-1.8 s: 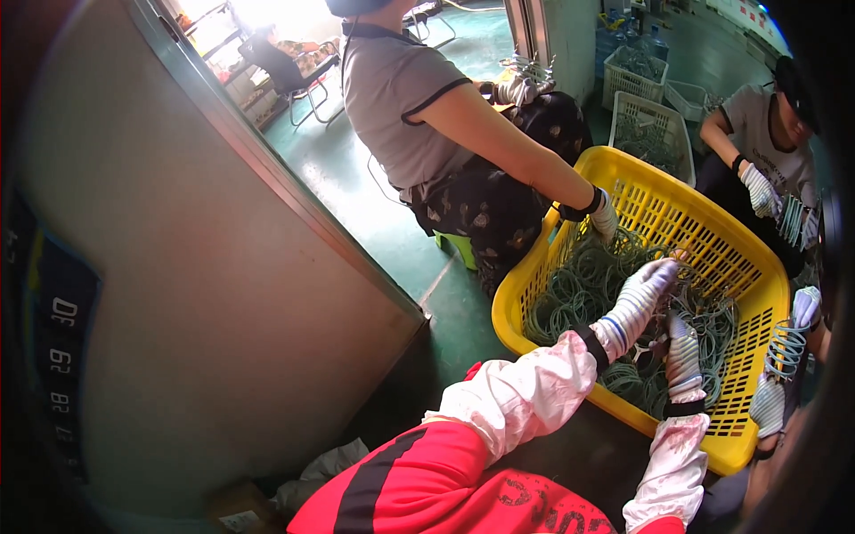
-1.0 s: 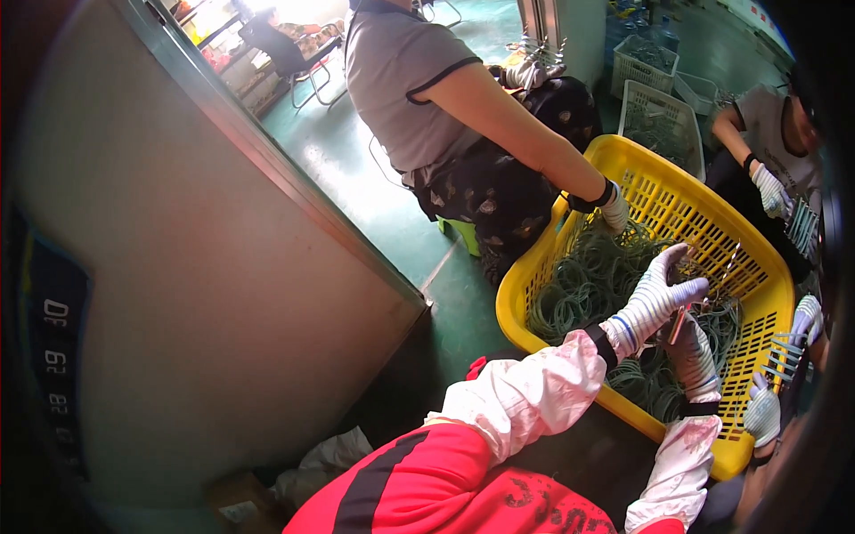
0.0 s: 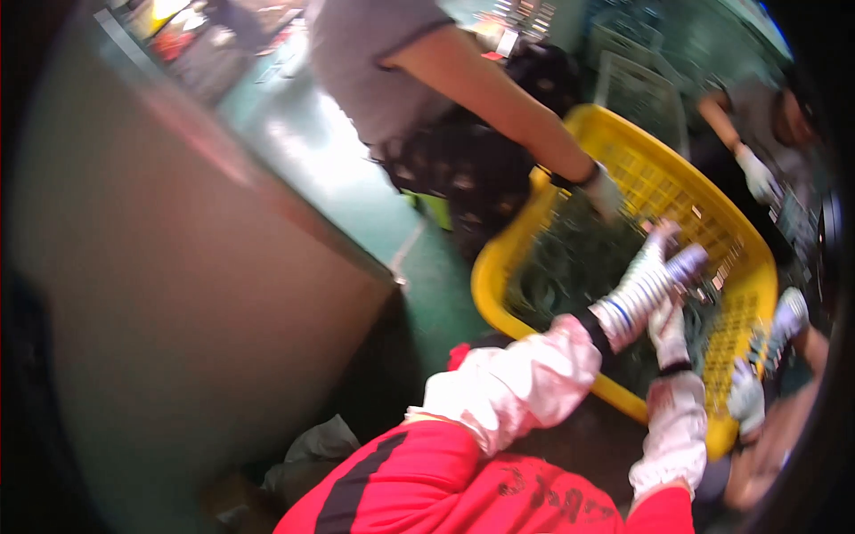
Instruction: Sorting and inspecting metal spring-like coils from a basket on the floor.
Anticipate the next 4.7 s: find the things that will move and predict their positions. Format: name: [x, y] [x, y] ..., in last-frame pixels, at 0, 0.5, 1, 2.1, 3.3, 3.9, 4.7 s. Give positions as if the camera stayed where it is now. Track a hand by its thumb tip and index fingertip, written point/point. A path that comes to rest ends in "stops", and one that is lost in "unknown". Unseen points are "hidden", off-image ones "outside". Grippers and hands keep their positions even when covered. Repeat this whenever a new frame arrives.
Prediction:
three-pronged metal rack with handle: [695, 274] [659, 253] [652, 246] [642, 250] [651, 266] [649, 288] [669, 281]
gray-green ring: hidden hidden hidden [666, 282] [700, 286] [711, 294] [661, 278]
gray-green ring: hidden hidden hidden [667, 293] [701, 331] [695, 321] [659, 321]
left hand: [716, 256]/[700, 227] [645, 204]/[640, 195] [643, 200]/[641, 194] [630, 209]/[622, 192] [648, 229]/[639, 213] [668, 315]/[659, 240] [671, 295]/[667, 241]
right hand: [676, 299]/[666, 296] [617, 326]/[619, 317] [583, 340]/[585, 337] [663, 297]/[681, 263] [712, 287]/[711, 274] [705, 286]/[701, 270] [692, 281]/[678, 264]

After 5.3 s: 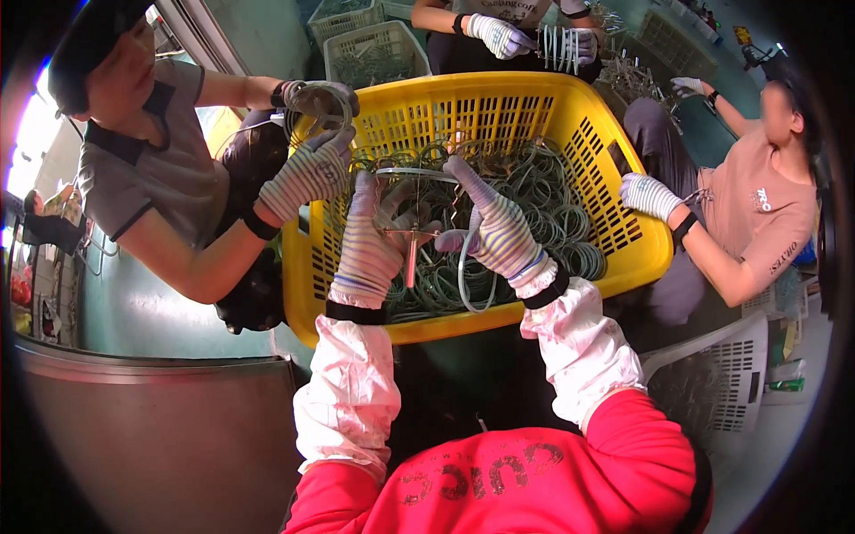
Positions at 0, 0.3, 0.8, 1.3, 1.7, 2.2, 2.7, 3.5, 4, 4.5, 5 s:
three-pronged metal rack with handle: [414, 227] [410, 230] [415, 223] [418, 217] [421, 213] [434, 228] [427, 210] [400, 189] [414, 205] [399, 213] [439, 220]
gray-green ring: [417, 175] [407, 199] [412, 203] [417, 213] [414, 198] [421, 213] [417, 197] [378, 184] [423, 196] [403, 200] [439, 218]
gray-green ring: [474, 270] [455, 269] [456, 256] hidden hidden hidden hidden [498, 251] [483, 265] [498, 201] [519, 172]
left hand: [359, 175]/[393, 170] [335, 180]/[387, 178] [374, 186]/[394, 185] [379, 196]/[411, 187] [371, 187]/[416, 170] [355, 194]/[415, 159] [376, 188]/[418, 171] [404, 216]/[401, 181] [389, 198]/[366, 160] [409, 189]/[360, 155] [468, 227]/[414, 168]
right hand: [437, 247]/[449, 163] [439, 255]/[438, 193] [443, 233]/[466, 157] [437, 234]/[440, 184] [443, 231]/[441, 195] [440, 236]/[441, 179] [446, 228]/[445, 180] [460, 197]/[458, 169] [437, 218]/[420, 219] [476, 204]/[480, 215] [524, 156]/[499, 157]

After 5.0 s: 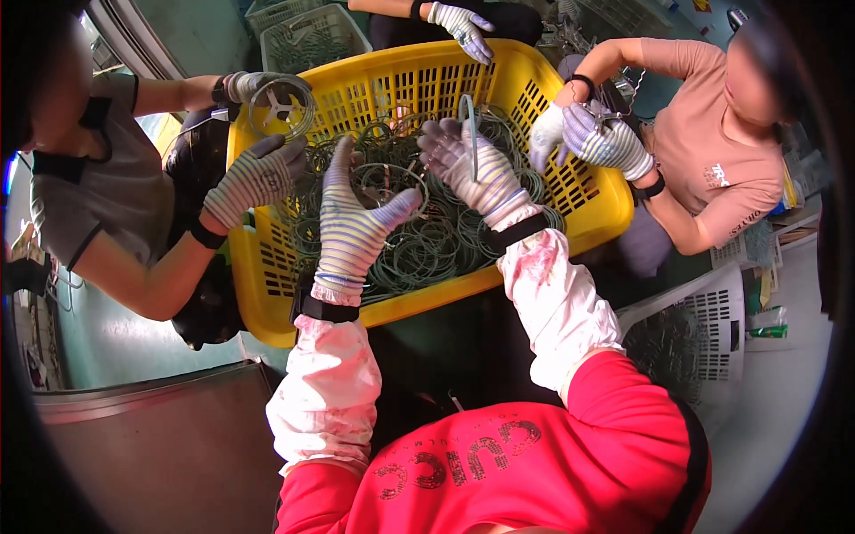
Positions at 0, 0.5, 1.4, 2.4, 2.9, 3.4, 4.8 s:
three-pronged metal rack with handle: [387, 194] [413, 187] [383, 193] [384, 183] [381, 175] [375, 171] [364, 167]
gray-green ring: [387, 192] [411, 194] [382, 192] [380, 166] [382, 160] [373, 161] [361, 164]
gray-green ring: [469, 138] [413, 178] [371, 140] [378, 150] [382, 145] [370, 139] [359, 149]
left hand: [418, 197]/[357, 143] [436, 220]/[389, 148] [332, 153]/[356, 142] [300, 151]/[334, 144] [323, 150]/[378, 154] [308, 153]/[393, 155] [295, 151]/[385, 148]
right hand: [473, 121]/[446, 124] [430, 148]/[416, 160] [399, 219]/[409, 116] [396, 190]/[407, 133] [394, 192]/[414, 117] [396, 196]/[416, 113] [417, 172]/[441, 98]

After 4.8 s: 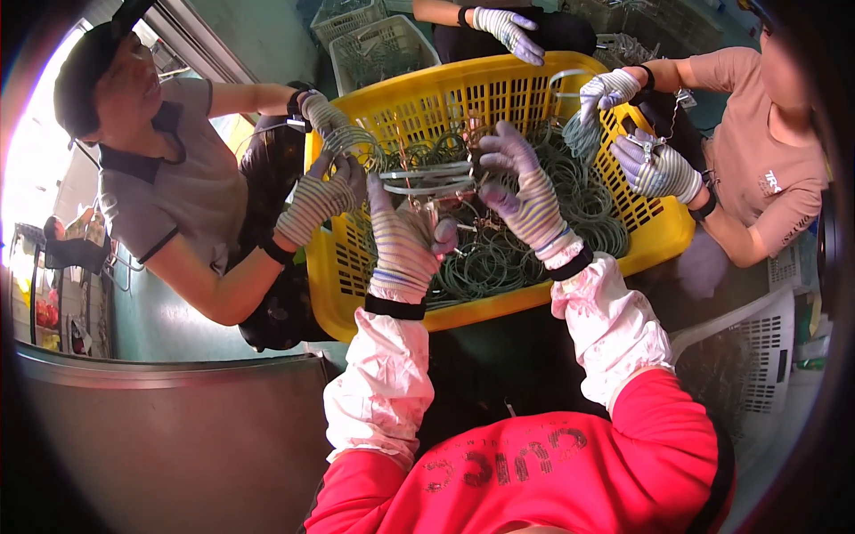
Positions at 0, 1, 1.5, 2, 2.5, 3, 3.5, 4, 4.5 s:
three-pronged metal rack with handle: [430, 190] [415, 185] [423, 169] [412, 177] [439, 194] [471, 199] [471, 197] [473, 200] [478, 206]
gray-green ring: [427, 187] [422, 183] [431, 170] [415, 172] [427, 195] [458, 207] [457, 206] [459, 208] [462, 211]
gray-green ring: [425, 172] [411, 167] [422, 156] [409, 156] [434, 178] [470, 195] [471, 194] [473, 199] [477, 205]
gray-green ring: hidden hidden hidden hidden [514, 151] [508, 158] [506, 168] [491, 191] [491, 203]
left hand: [365, 174]/[450, 171] [355, 184]/[409, 164] [364, 174]/[427, 155] [353, 171]/[417, 168] [436, 181]/[391, 155] [499, 231]/[446, 157] [500, 227]/[456, 164] [501, 231]/[458, 171] [497, 234]/[465, 174]
right hand: [479, 198]/[501, 125] [513, 275]/[521, 262] [511, 290]/[514, 282] [476, 220]/[485, 216] [558, 132]/[539, 146] [548, 137]/[526, 150] [551, 149]/[519, 160] [496, 203]/[488, 200] [496, 199]/[485, 206]

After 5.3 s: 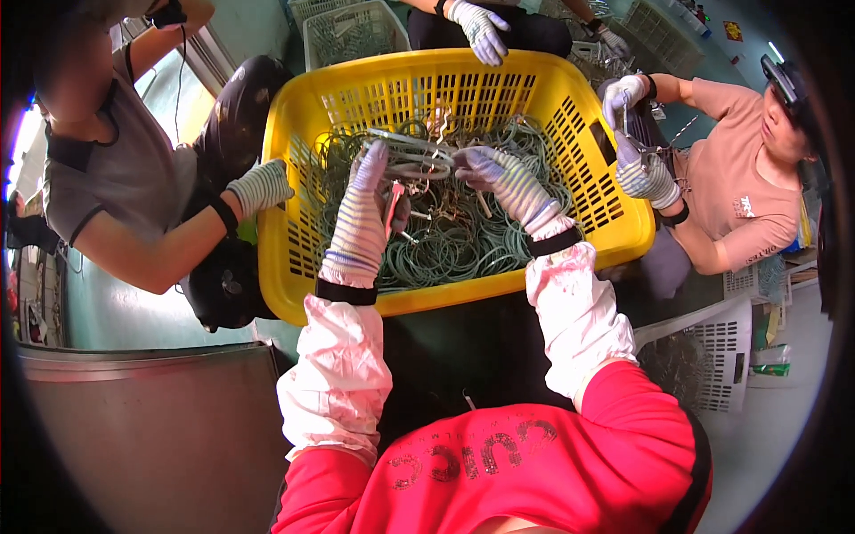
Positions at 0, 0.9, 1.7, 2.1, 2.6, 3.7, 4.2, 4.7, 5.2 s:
three-pronged metal rack with handle: [407, 174] [397, 169] [386, 167] [375, 165] [373, 164] [440, 198] [429, 193] stops
gray-green ring: [413, 170] [402, 165] [391, 164] [378, 161] [376, 160] [443, 198] [431, 192] stops
gray-green ring: [415, 158] [401, 151] [391, 149] [377, 146] [376, 146] [446, 186] [434, 181] stops
gray-green ring: [412, 142] [395, 135] [391, 134] [376, 133] [373, 134] [448, 174] [436, 168] stops
left hand: [374, 144]/[410, 160] [356, 145]/[386, 153] [351, 146]/[392, 152] [326, 149]/[361, 136] [328, 147]/[366, 141] [415, 181]/[428, 178] [398, 176]/[420, 180] [396, 176]/[427, 185] [392, 174]/[426, 188]
right hand: [477, 148]/[460, 153] [416, 299]/[412, 292] [421, 196]/[416, 185] [464, 153]/[461, 136] [454, 162]/[452, 146] [405, 274]/[406, 270] [402, 267]/[402, 265] stops

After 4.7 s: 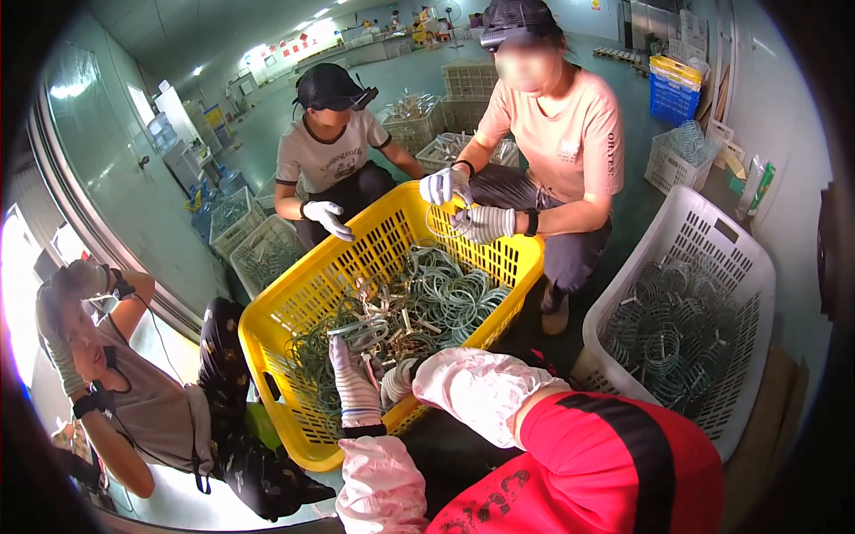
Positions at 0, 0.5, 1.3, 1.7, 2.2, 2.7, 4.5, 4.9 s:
three-pronged metal rack with handle: [363, 340] [360, 342] [334, 347] [324, 349] [338, 335] [348, 330] [365, 331] [357, 330]
gray-green ring: [363, 339] [362, 340] [335, 342] [330, 346] [339, 343] [344, 338] [357, 348] [351, 344]
gray-green ring: [361, 331] [359, 332] [329, 334] [322, 337] [337, 333] [348, 329] [362, 337] [354, 335]
gray-green ring: [357, 323] [355, 324] [322, 328] [314, 329] [334, 323] [352, 321] [366, 327] [359, 327]
gray-green ring: hidden hidden hidden [390, 288] [385, 276] [392, 290] [374, 323] [363, 319]
left hand: [331, 340]/[359, 336] [328, 340]/[359, 338] [303, 349]/[328, 336] [293, 350]/[308, 337] [336, 339]/[306, 328] [369, 341]/[321, 320] [388, 348]/[344, 323] [373, 347]/[326, 321]
right hand: [389, 399]/[388, 399] [392, 398]/[391, 399] [392, 356]/[387, 348] [393, 294]/[385, 284] [378, 288]/[370, 289] [373, 295]/[366, 301] [372, 319]/[372, 321] [374, 290]/[371, 311]

